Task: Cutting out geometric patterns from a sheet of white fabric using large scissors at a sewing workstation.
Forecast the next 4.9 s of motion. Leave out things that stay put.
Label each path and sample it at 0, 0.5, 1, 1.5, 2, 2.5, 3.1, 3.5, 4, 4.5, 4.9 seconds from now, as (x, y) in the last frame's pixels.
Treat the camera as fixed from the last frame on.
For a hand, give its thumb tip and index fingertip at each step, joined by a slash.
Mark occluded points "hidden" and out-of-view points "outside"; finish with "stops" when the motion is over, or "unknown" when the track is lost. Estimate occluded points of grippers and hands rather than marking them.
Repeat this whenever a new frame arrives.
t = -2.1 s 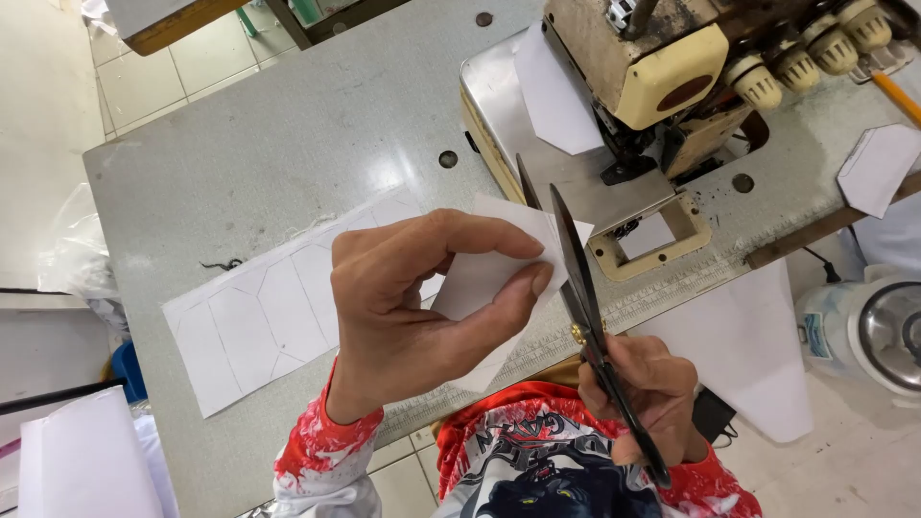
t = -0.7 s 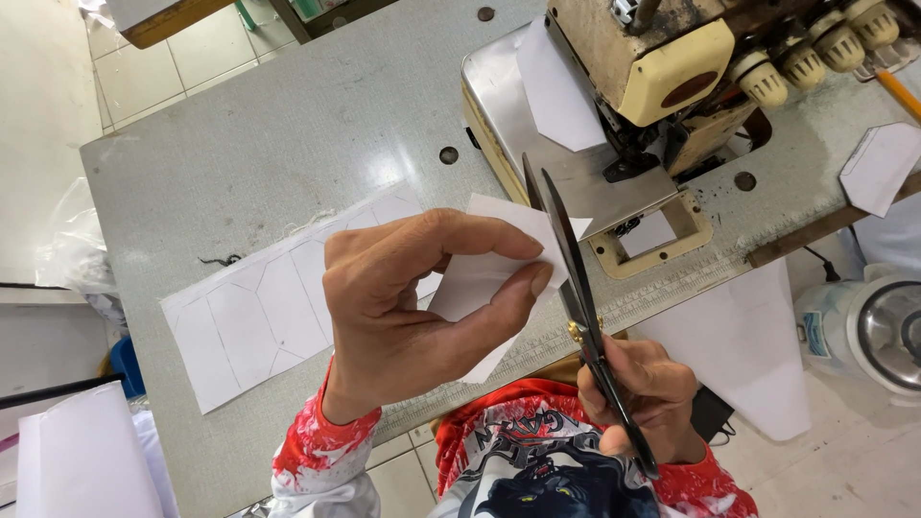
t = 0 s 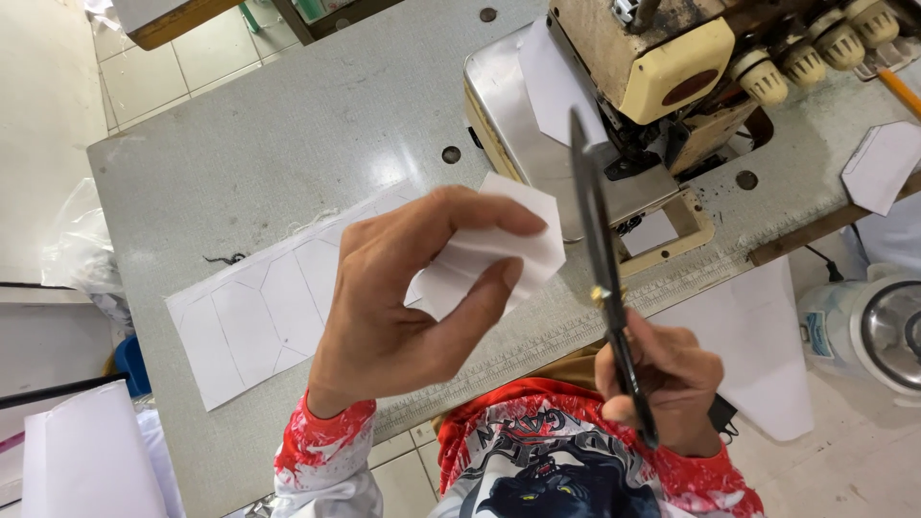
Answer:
large black scissors: (610, 295) (656, 164) (672, 209) (609, 229) (691, 163) (812, 128) (726, 152) (608, 320) (600, 322) stops
white fabric piece with angled corners: (497, 252) (539, 306) (558, 237) (577, 221) (559, 285) (583, 259) (462, 205) (402, 206) (443, 209) (454, 217) (452, 223)
left hand: (505, 265)/(527, 239) (581, 323)/(584, 219) (512, 213)/(458, 130) (557, 221)/(536, 182) (571, 295)/(565, 225) (524, 352)/(566, 194) (541, 238)/(518, 215) (474, 219)/(462, 222) (527, 225)/(519, 258) (537, 231)/(524, 231) (537, 237)/(517, 218)
right hand: (596, 398)/(636, 315) (592, 253)/(686, 165) (618, 320)/(679, 251) (584, 351)/(628, 268) (618, 278)/(708, 201) (705, 218)/(837, 133) (648, 303)/(746, 185) (643, 443)/(625, 336) (630, 444)/(622, 335) (622, 436)/(620, 330) (620, 436)/(620, 329)

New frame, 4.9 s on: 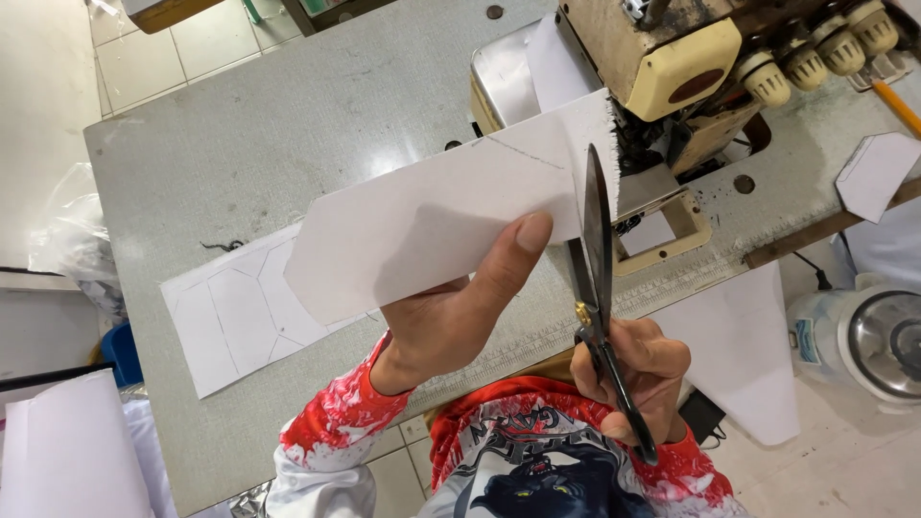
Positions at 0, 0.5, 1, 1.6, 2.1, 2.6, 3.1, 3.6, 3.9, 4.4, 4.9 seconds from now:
white fabric piece with angled corners: (453, 210) (453, 214) (452, 217) (453, 217) (452, 220) (454, 222) (470, 230) (393, 191) (406, 185) stops
left hand: (537, 226)/(518, 208) (537, 230)/(520, 215) (536, 233)/(520, 221) (538, 233)/(521, 220) (541, 237)/(526, 233) (544, 236)/(523, 230) (560, 247)/(509, 190) (505, 219)/(488, 203) (529, 230)/(489, 248) (525, 235)/(451, 184) (525, 240)/(463, 188)
right hand: (611, 429)/(615, 324) (605, 431)/(613, 329) (602, 430)/(609, 332) (600, 428)/(610, 333) (597, 422)/(612, 333) (588, 423)/(610, 333) (594, 420)/(618, 329) (616, 426)/(610, 327) stops

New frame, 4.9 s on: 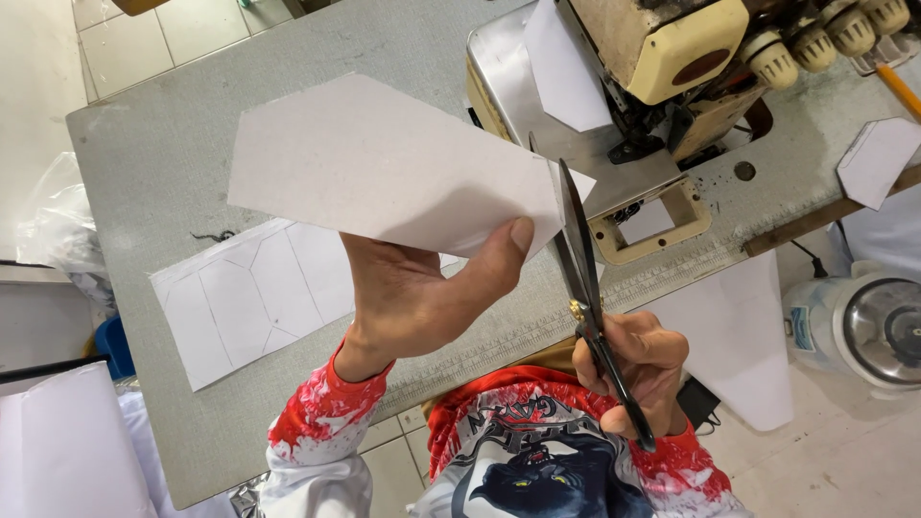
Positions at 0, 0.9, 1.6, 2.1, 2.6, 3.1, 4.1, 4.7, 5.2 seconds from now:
large black scissors: (587, 308) (586, 307) (586, 308) (586, 309) (584, 308) (569, 290) (540, 280) stops
white fabric piece with angled corners: (399, 167) (405, 175) (404, 184) (403, 185) (393, 183) (313, 177) (519, 87) (573, 70) (561, 93)
left hand: (524, 226)/(459, 173) (534, 234)/(489, 201) (530, 237)/(493, 223) (531, 238)/(496, 225) (526, 238)/(495, 229) (465, 181)/(464, 164) (482, 10)/outside outside (415, 77)/(414, 65)
right hand: (610, 420)/(607, 320) (602, 417)/(606, 321) (597, 412)/(603, 323) (598, 422)/(600, 327) (586, 417)/(598, 324) (566, 378)/(591, 308) (554, 354)/(556, 293) (556, 354)/(559, 295) (561, 357)/(562, 296)

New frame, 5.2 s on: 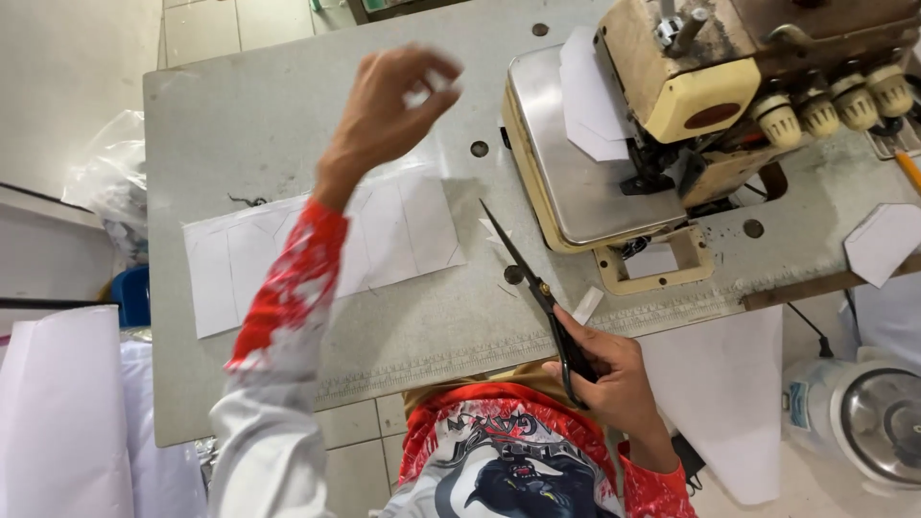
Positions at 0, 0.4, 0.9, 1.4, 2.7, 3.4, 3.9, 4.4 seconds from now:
large black scissors: (543, 294) (546, 289) (559, 366) (533, 357) (530, 361) (520, 352) (516, 339) (515, 339)
left hand: (459, 85)/(460, 75) (406, 198)/(402, 172) (442, 236)/(415, 185) (441, 241)/(413, 196) stops
right hand: (547, 370)/(558, 311) (558, 365)/(567, 305) (594, 442)/(577, 377) (562, 424)/(556, 372) (543, 432)/(549, 375) (532, 422)/(539, 367) (524, 409)/(534, 356) (522, 413)/(533, 356)

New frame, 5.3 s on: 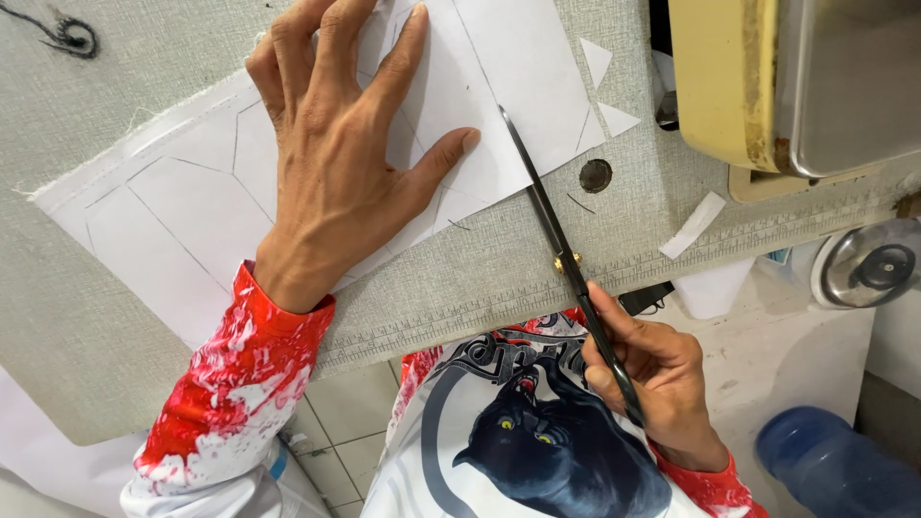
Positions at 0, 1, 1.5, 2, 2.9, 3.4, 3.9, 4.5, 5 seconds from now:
large black scissors: (568, 262) (561, 240) (562, 239) (558, 229) (551, 216) (548, 203) (544, 190) (543, 185) (540, 175)
left hand: (483, 124)/(426, 21) (486, 139)/(432, 29) (488, 135)/(433, 34) (489, 141)/(433, 35) (489, 145)/(433, 39) (486, 143)/(434, 42) (490, 148)/(437, 45) (491, 155)/(441, 50) (492, 163)/(451, 53)
right hand: (585, 373)/(595, 287) (583, 356)/(592, 269) (585, 358)/(594, 268) (581, 351)/(590, 258) (570, 333)/(579, 242) (566, 321)/(578, 227) (564, 310)/(571, 214) (560, 301)/(566, 205) (553, 292)/(564, 198)

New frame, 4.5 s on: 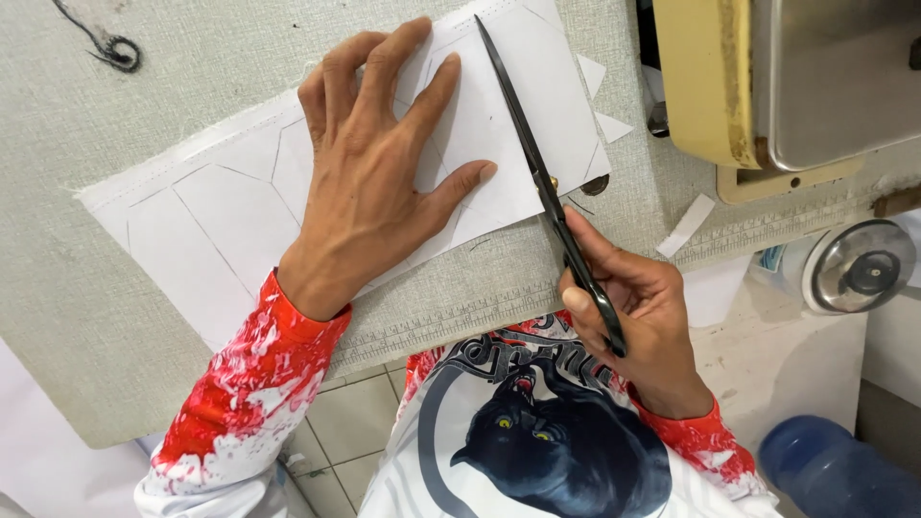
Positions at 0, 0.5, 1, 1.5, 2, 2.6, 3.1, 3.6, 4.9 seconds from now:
large black scissors: (547, 190) (544, 181) (547, 177) (618, 182) (642, 166) (668, 188) (658, 190) (807, 327) (824, 353)
white fabric sheet with drawn patterns: (345, 170) (341, 176) (326, 181) (279, 180) stops
rectangular white fabric piece with pencil marks: hidden hidden (559, 93) (559, 93) (559, 93) (563, 111) (567, 2) hidden hidden
left hand: (500, 163)/(455, 69) (501, 170)/(464, 71) (495, 177)/(464, 70) (528, 380)/(543, 263) unknown
right hand: (566, 296)/(569, 209) (558, 289)/(566, 203) (557, 285)/(565, 193) (624, 301)/(652, 220) (642, 287)/(662, 205) (649, 305)/(692, 187) (636, 305)/(683, 203) (802, 497)/(746, 331) outside/(827, 350)

